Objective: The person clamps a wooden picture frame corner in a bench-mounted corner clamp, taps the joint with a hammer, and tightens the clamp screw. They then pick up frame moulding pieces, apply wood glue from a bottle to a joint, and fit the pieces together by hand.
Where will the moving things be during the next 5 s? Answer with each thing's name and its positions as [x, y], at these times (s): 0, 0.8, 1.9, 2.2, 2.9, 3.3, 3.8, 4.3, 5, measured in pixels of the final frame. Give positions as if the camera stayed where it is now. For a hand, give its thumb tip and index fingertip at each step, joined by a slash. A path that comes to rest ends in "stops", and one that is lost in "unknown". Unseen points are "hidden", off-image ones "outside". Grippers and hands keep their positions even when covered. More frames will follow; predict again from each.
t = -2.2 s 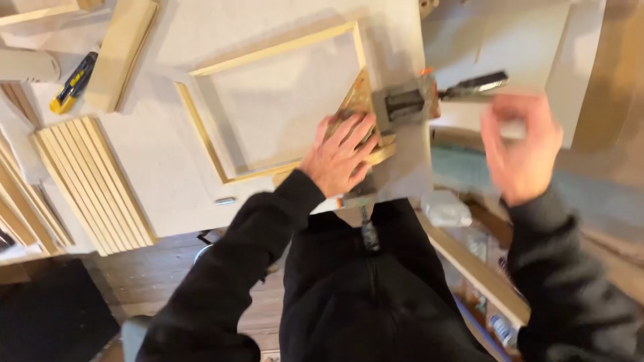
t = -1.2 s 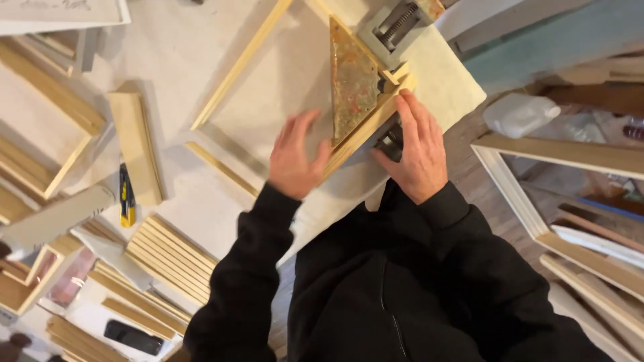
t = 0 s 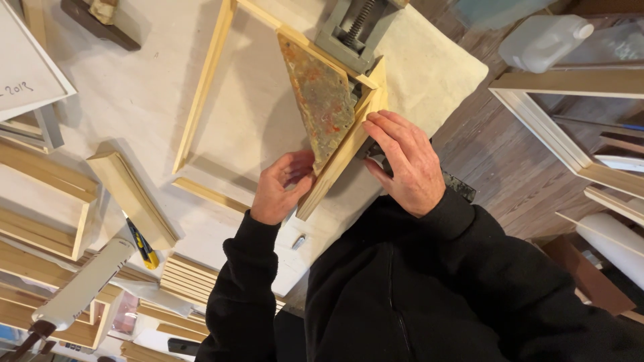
light wooden picture frame: [270, 111] [268, 108] [276, 111] [278, 118] [276, 127] [241, 148] stops
paint-stained triangular plate: [320, 97] [320, 97] [316, 88] [316, 93] [312, 100] [312, 95] [320, 89] [305, 93] [282, 137]
mitred wooden spacer strip: [343, 149] [340, 149] [330, 154] stops
black clamp screw handle: [458, 187] [458, 187] [458, 187] [458, 187] [458, 187] [445, 189] [449, 186] [421, 177] [393, 220]
left hand: [312, 176]/[312, 156] [311, 178]/[312, 158] [350, 155]/[370, 104] [352, 158]/[370, 108] [354, 156]/[365, 107] [353, 157]/[366, 107] [356, 155]/[367, 107] [348, 150]/[355, 104] [258, 239]/[254, 230]
right hand: [369, 165]/[367, 123] [385, 134]/[396, 100] [375, 97]/[387, 91] [385, 88]/[386, 92] [436, 175]/[454, 151] [445, 187]/[436, 179] [434, 183]/[430, 188] [404, 188]/[419, 182] [422, 171]/[410, 153]

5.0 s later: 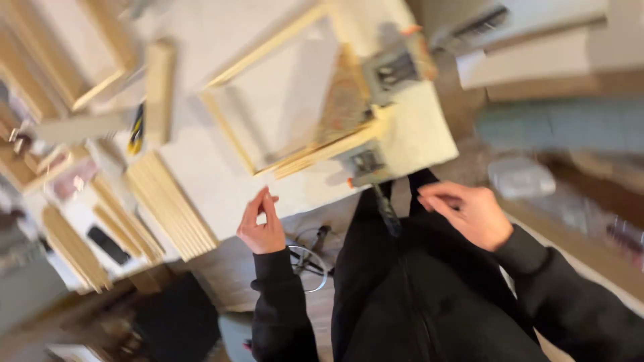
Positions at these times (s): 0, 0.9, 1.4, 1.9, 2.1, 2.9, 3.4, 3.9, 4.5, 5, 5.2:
small metal nail: hidden hidden [336, 258] [348, 258] [347, 246] [349, 232] [358, 238] [418, 208] [422, 222] [433, 214] [432, 210]
left hand: [263, 193]/[263, 184] [327, 242]/[329, 231] [334, 261]/[341, 256] [340, 263]/[349, 262] [336, 253]/[346, 249] [310, 231]/[290, 223] [348, 257]/[335, 264] [375, 254]/[380, 258] [418, 240]/[402, 244] [393, 254]/[385, 265] [400, 245]/[401, 264]
right hand: [430, 206]/[426, 190] [333, 249]/[314, 236] [343, 263]/[327, 258] [355, 259]/[349, 254] [354, 242]/[355, 238] [354, 228]/[367, 237] [375, 218]/[383, 225] [421, 199]/[420, 206] [433, 201]/[439, 209] stops

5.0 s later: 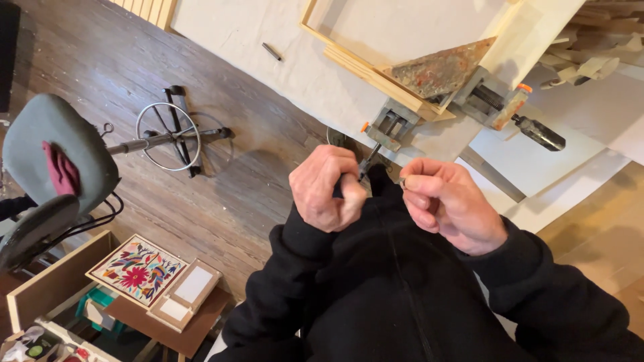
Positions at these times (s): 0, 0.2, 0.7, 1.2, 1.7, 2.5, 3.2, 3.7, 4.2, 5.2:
wooden-handled hammer: hidden hidden hidden hidden hidden [487, 86] [478, 89] [473, 87] [484, 164] [475, 163]
small metal nail: [401, 181] [406, 178] [423, 183] hidden hidden [459, 114] [458, 117] [461, 113] hidden hidden
left hand: [356, 173]/[352, 172] [355, 177]/[343, 188] [415, 190]/[417, 180] [464, 111]/[467, 102] [450, 119]/[451, 112] [448, 123]/[448, 115] [449, 126]/[451, 117] [449, 125]/[451, 114] [447, 123]/[448, 116] [446, 126]/[446, 118]
right hand: [413, 179]/[407, 185] [418, 175]/[411, 182] [433, 195]/[433, 180] unknown

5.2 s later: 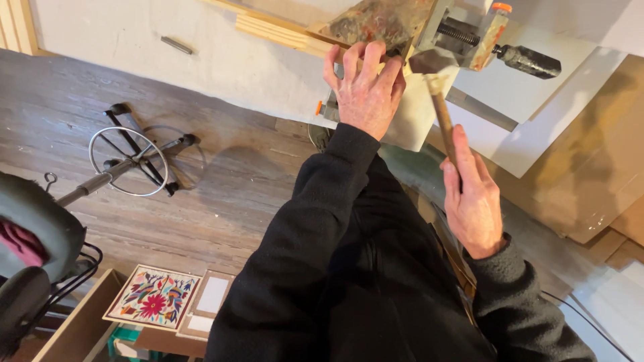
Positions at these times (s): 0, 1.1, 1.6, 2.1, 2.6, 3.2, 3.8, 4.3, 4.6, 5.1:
wooden-handled hammer: [441, 109] [553, 146] [463, 116] [437, 111] [511, 115] [494, 99] hidden hidden hidden hidden
left hand: [398, 74]/[396, 65] [403, 60]/[396, 21] [400, 73]/[403, 4] [397, 74]/[402, 9] [400, 70]/[401, 10] [396, 79]/outside [352, 161]/[315, 138] [346, 146]/[335, 161] [361, 161]/[345, 171] [339, 161]/[339, 161]
right hand: [447, 166]/[458, 126] [498, 222]/[494, 207] [455, 196]/[464, 181] [448, 183]/[455, 173] [469, 186]/[475, 175] [489, 173]/[495, 159] unknown

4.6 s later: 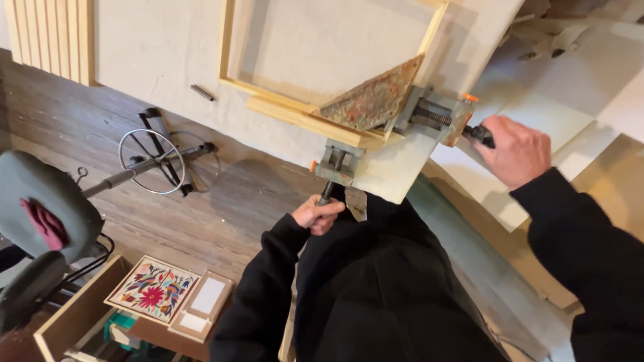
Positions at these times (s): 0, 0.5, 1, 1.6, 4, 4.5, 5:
light wooden picture frame: [327, 50] [327, 50] [327, 50] [327, 50] [331, 27] [296, 24] [306, 24]
black clamp screw handle: [323, 204] [321, 208] [319, 213] [276, 182] stops
black clamp screw handle: [490, 139] [502, 143] [501, 137] [476, 101] stops
left hand: [338, 205]/[323, 212] [319, 203]/[320, 203] [327, 210]/[320, 201] [336, 181]/[305, 158] unknown
right hand: [469, 141]/[489, 131] [516, 136]/[502, 143] [530, 126]/[496, 152] [501, 151]/[530, 118] [148, 75]/[174, 50] [146, 17]/outside [148, 78]/[148, 65]

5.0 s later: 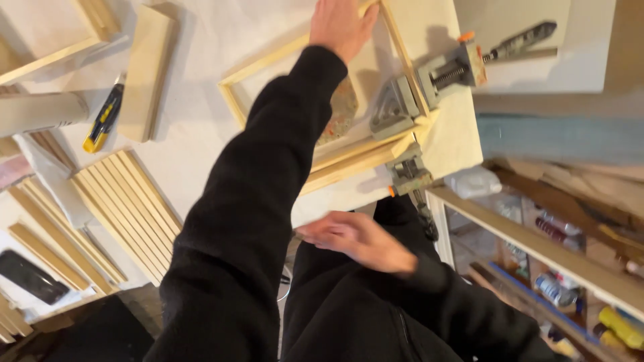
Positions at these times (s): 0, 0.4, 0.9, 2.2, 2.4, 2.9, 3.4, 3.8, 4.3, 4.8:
light wooden picture frame: [339, 91] [342, 85] [332, 73] [321, 106] [318, 108] [319, 110] [321, 106] [326, 104] [327, 97] [327, 97]
paint-stained triangular plate: [342, 111] [361, 90] [400, 74] [386, 114] [382, 115] [381, 123] [383, 121] [390, 117] [391, 108] [398, 90]
mitred wooden spacer strip: [362, 163] [362, 163] [362, 163] [361, 159] [359, 160] [358, 162] [357, 163] [360, 162] [373, 145] [377, 145]
right hand: [327, 233]/[314, 224] [428, 42]/[440, 16] [410, 28]/[413, 7] [408, 140]/[364, 126] [404, 140]/[361, 128] [403, 144]/[356, 128] [401, 139]/[364, 119] [404, 129]/[372, 117] [403, 123]/[374, 109] [462, 187]/[464, 170]

